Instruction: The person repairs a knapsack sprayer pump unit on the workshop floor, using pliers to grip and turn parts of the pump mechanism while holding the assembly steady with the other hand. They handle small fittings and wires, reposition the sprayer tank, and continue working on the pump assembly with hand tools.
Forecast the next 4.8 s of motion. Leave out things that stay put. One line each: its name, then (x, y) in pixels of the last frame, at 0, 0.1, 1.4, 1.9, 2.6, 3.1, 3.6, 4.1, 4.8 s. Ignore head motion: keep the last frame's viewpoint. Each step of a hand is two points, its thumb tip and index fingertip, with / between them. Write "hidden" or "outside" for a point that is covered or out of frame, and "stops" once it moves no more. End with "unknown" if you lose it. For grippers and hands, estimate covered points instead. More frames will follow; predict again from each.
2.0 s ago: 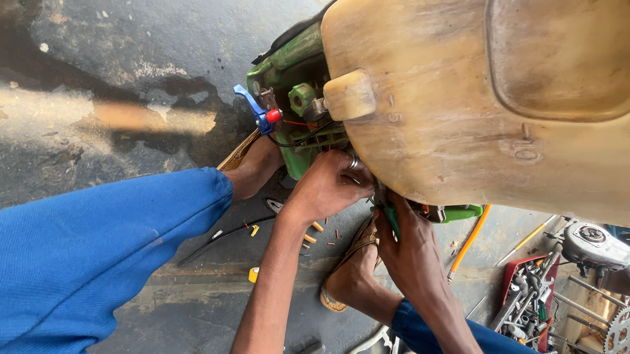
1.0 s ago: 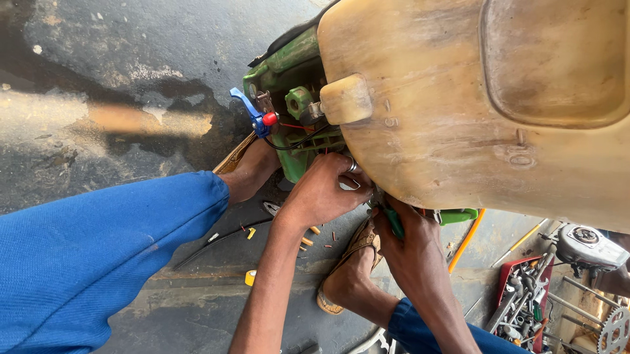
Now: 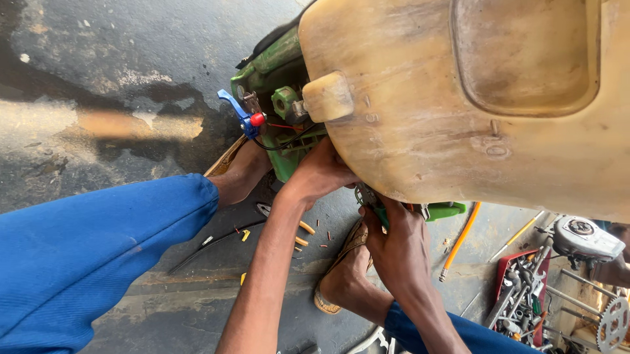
green-handled needle-nose pliers: (376, 208) (375, 208) (359, 199) (357, 197) (355, 195) stops
right hand: (367, 210)/(374, 187) (367, 209)/(374, 187) (349, 195)/(364, 189) (351, 195)/(363, 188) (348, 201)/(361, 191) (349, 201)/(362, 193) (350, 204)/(364, 197) (347, 204)/(360, 197) (346, 209)/(359, 199)

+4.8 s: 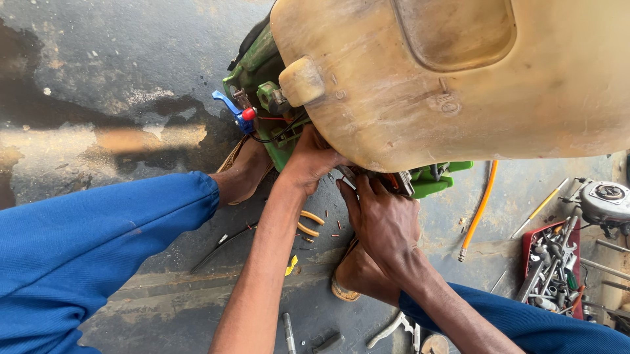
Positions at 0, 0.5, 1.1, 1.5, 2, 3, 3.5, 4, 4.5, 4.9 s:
green-handled needle-nose pliers: (348, 177) (354, 185) (362, 195) (362, 198) (356, 204) (358, 203) (362, 200) (363, 200) (352, 204) (346, 208)
left hand: (359, 155)/(356, 128) (354, 152)/(349, 130) (347, 184)/(351, 153) (346, 176)/(357, 160) (342, 167)/(353, 158) (337, 152)/(344, 162) (338, 160)/(345, 161) (339, 160)/(346, 156) (340, 160)/(344, 165) (337, 163)/(342, 163)
right hand: (343, 187)/(356, 177) (353, 195)/(355, 173) (352, 202)/(355, 173) (357, 201)/(357, 176) (370, 189)/(375, 176) (370, 172)/(370, 160) (369, 172)/(366, 165) (371, 176)/(366, 164) (369, 179)/(364, 164) (315, 243)/(320, 221)

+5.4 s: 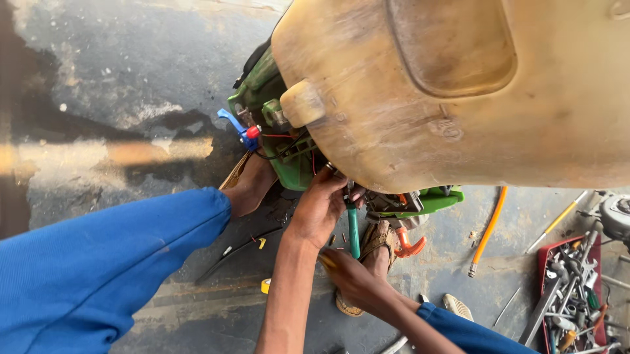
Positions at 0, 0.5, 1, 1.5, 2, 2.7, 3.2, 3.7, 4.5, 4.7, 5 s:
green-handled needle-nose pliers: (352, 222) (344, 223) (345, 227) (352, 222) (357, 219) (305, 225) (280, 258) (286, 256) (295, 254) stops
yellow-handled pliers: (328, 261) (387, 236) (383, 220) (386, 220) (390, 221) (391, 214) (391, 213) (375, 234) (342, 237) stops
left hand: (347, 177)/(350, 169) (352, 176)/(358, 168) (358, 174)/(365, 166) (355, 174)/(360, 170) (357, 181)/(363, 167) (282, 156)/(287, 175) (325, 219)/(316, 213) (326, 168)/(319, 161) (315, 174)/(310, 166) (317, 175)/(316, 167) (322, 182)/(315, 165)
right hand: (317, 261)/(312, 254) (405, 261)/(391, 231) (388, 239)/(386, 210) (376, 224)/(381, 224) (378, 223)/(384, 236) (380, 216)/(384, 224) (380, 216)/(388, 227) (367, 242)/(369, 226) (308, 261)/(329, 240) (315, 262)/(322, 258) (316, 265)/(323, 249)

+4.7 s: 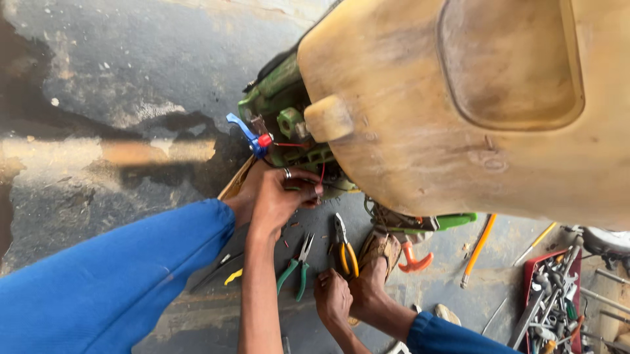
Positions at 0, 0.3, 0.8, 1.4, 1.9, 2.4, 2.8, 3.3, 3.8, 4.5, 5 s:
short black wire piece: (319, 280) (317, 277) (334, 212) (345, 202) (336, 192) (336, 194) (343, 196) (338, 185) stops
left hand: (323, 186)/(322, 178) (327, 194)/(321, 176) (332, 198)/(329, 184) (340, 204)/(343, 195) (332, 204)/(340, 192) (335, 204)/(336, 195) (343, 202)/(339, 192) (337, 199)/(337, 190) (335, 201)/(341, 191) (338, 199)/(343, 188) (336, 195)/(341, 183)
right hand: (313, 271)/(319, 268) (313, 275)/(321, 259) (341, 233)/(340, 221) (355, 224)/(356, 214) (348, 214)/(350, 211) (353, 216)/(350, 210) (343, 235)/(335, 235) (355, 223)/(362, 211) (357, 218)/(360, 204) (354, 217)/(357, 206) (355, 212)/(358, 202)

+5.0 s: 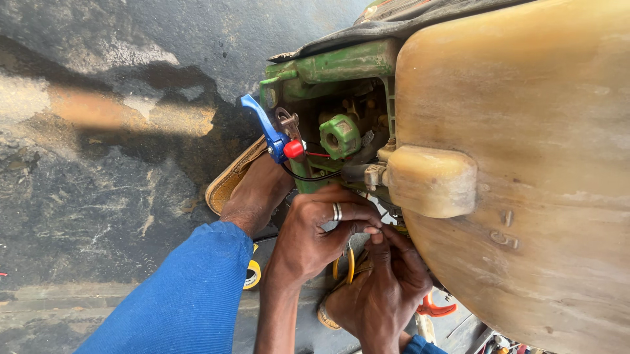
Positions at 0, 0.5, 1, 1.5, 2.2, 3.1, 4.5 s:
short black wire piece: (380, 227) (379, 225) (372, 222) (374, 220) (372, 222) (366, 215) (361, 233)
left hand: (365, 224)/(377, 215) (369, 220)/(375, 213) (361, 218)/(371, 207) (360, 213)/(370, 205) (359, 222)/(368, 217) (350, 223)/(365, 212) (345, 228)/(362, 207)
right hand: (378, 239)/(383, 227) (375, 236)/(373, 227) (367, 234)/(369, 225) (372, 235)/(374, 222) (378, 238)/(383, 225) (376, 218)/(373, 211) (360, 238)/(372, 231)

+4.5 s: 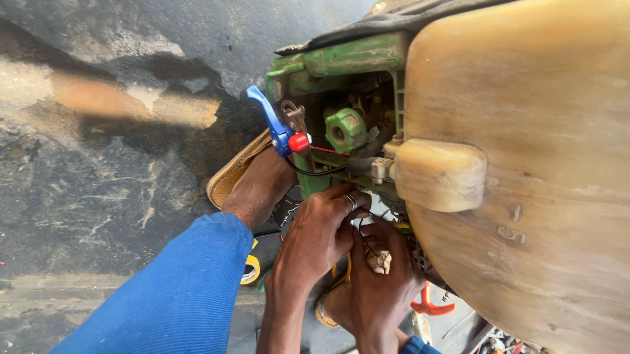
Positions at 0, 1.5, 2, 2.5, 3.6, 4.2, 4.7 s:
short black wire piece: (362, 230) (371, 216) (374, 217) (368, 225) hidden (362, 224) (375, 222)
left hand: (346, 225)/(364, 204) (351, 219)/(366, 210) (361, 221)/(365, 211) (359, 223)/(366, 210) (339, 206)/(338, 186) (353, 206)/(364, 198) (357, 201)/(364, 193)
right hand: (361, 236)/(372, 228) (381, 223)/(384, 215) (381, 220)/(382, 215) (368, 245)/(375, 237) (356, 248)/(367, 236) (365, 244)/(367, 236) (380, 253)/(390, 242)

